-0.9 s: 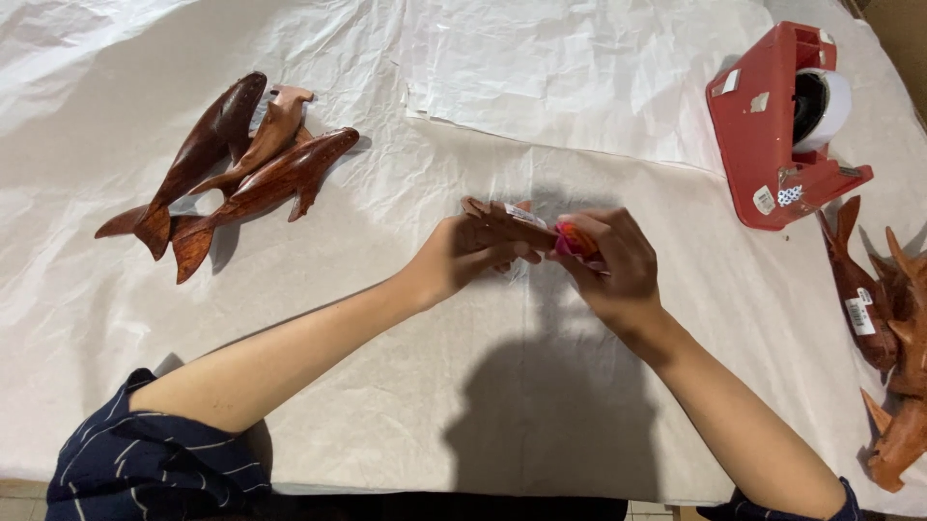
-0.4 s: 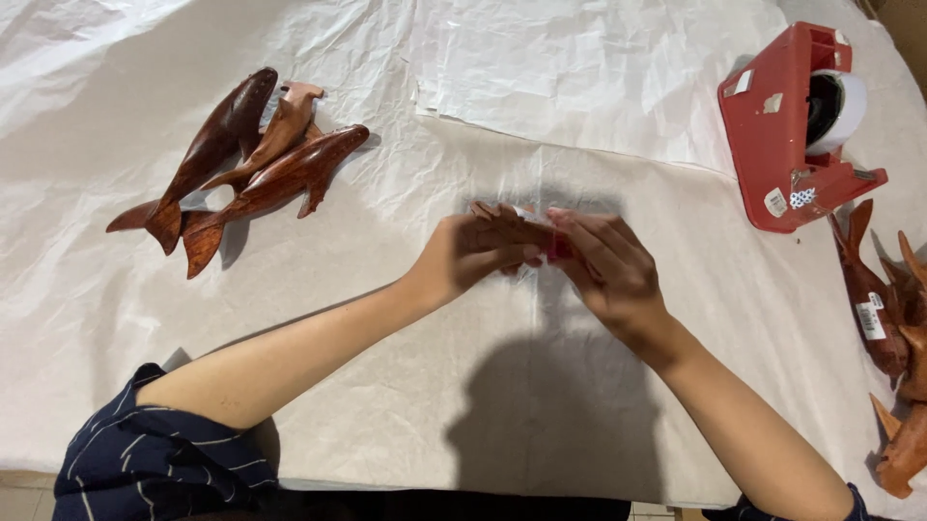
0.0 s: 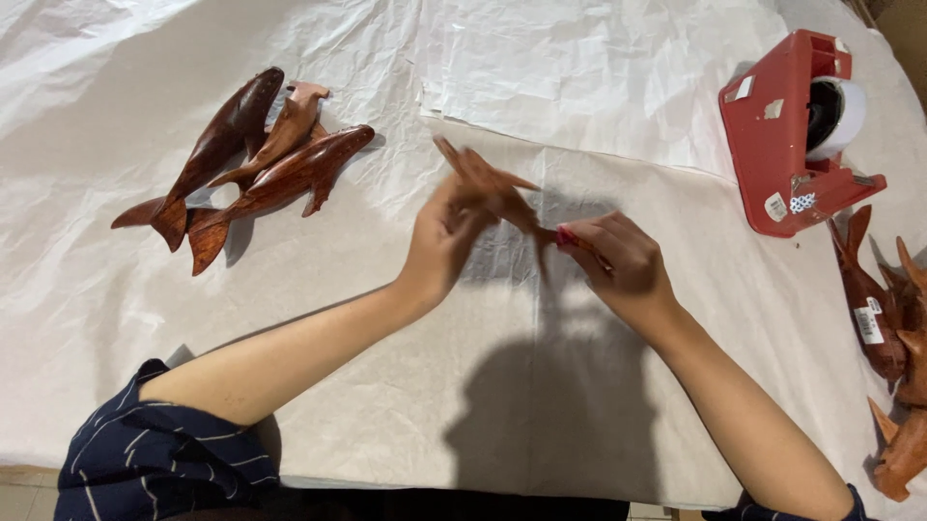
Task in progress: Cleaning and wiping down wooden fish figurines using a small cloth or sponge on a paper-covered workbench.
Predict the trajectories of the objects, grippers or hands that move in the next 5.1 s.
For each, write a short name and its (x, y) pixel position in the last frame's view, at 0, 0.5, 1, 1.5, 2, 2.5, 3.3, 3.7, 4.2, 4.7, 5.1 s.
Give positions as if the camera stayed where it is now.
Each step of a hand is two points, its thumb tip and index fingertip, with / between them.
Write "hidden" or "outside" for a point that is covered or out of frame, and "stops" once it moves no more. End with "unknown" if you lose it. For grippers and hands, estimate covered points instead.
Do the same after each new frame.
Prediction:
light brown wooden hammerhead shark: (510, 204) (498, 176) (538, 228) (543, 243) (537, 239) (529, 232) (531, 233) (523, 217) (533, 234) (545, 247) (541, 247)
pink multicolored cloth: (569, 239) (604, 208) (591, 228) (568, 264) (561, 266) (558, 257) (566, 250) (579, 218) (566, 244) (604, 212) (606, 218)
left hand: (513, 192)/(511, 190) (508, 190)/(495, 167) (532, 240)/(528, 226) (542, 257)/(534, 233) (536, 256)/(526, 233) (525, 239)/(515, 223) (530, 249)/(519, 222) (521, 232)/(512, 212) (529, 249)/(522, 211) (537, 264)/(538, 232) (533, 262)/(535, 232)
right hand: (560, 239)/(561, 227) (624, 192)/(598, 185) (611, 214)/(585, 225) (589, 223)/(564, 237) (561, 237)/(546, 243) (560, 230)/(551, 248) (559, 239)/(566, 213) (582, 224)/(587, 190) (569, 222)/(562, 251) (632, 207)/(589, 183) (592, 217)/(601, 203)

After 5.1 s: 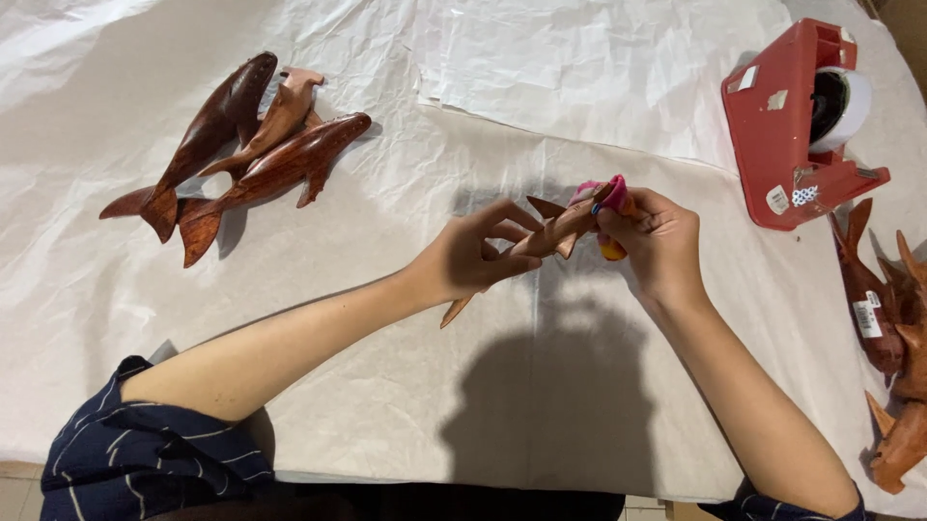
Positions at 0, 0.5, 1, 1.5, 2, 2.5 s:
light brown wooden hammerhead shark: (543, 242) (534, 219) (544, 234) (535, 233) (539, 242) (540, 248)
pink multicolored cloth: (610, 213) (624, 193) (600, 227) (599, 228) (625, 211) (598, 221)
left hand: (536, 258)/(538, 227) (530, 233)/(528, 203) (535, 250)/(537, 221) (524, 240)/(530, 219) (527, 259)/(531, 234) (529, 269)/(528, 249)
right hand: (596, 211)/(605, 197) (664, 173)/(629, 189) (592, 217)/(608, 194) (596, 211)/(593, 190) (667, 182)/(619, 199) (596, 215)/(582, 192)

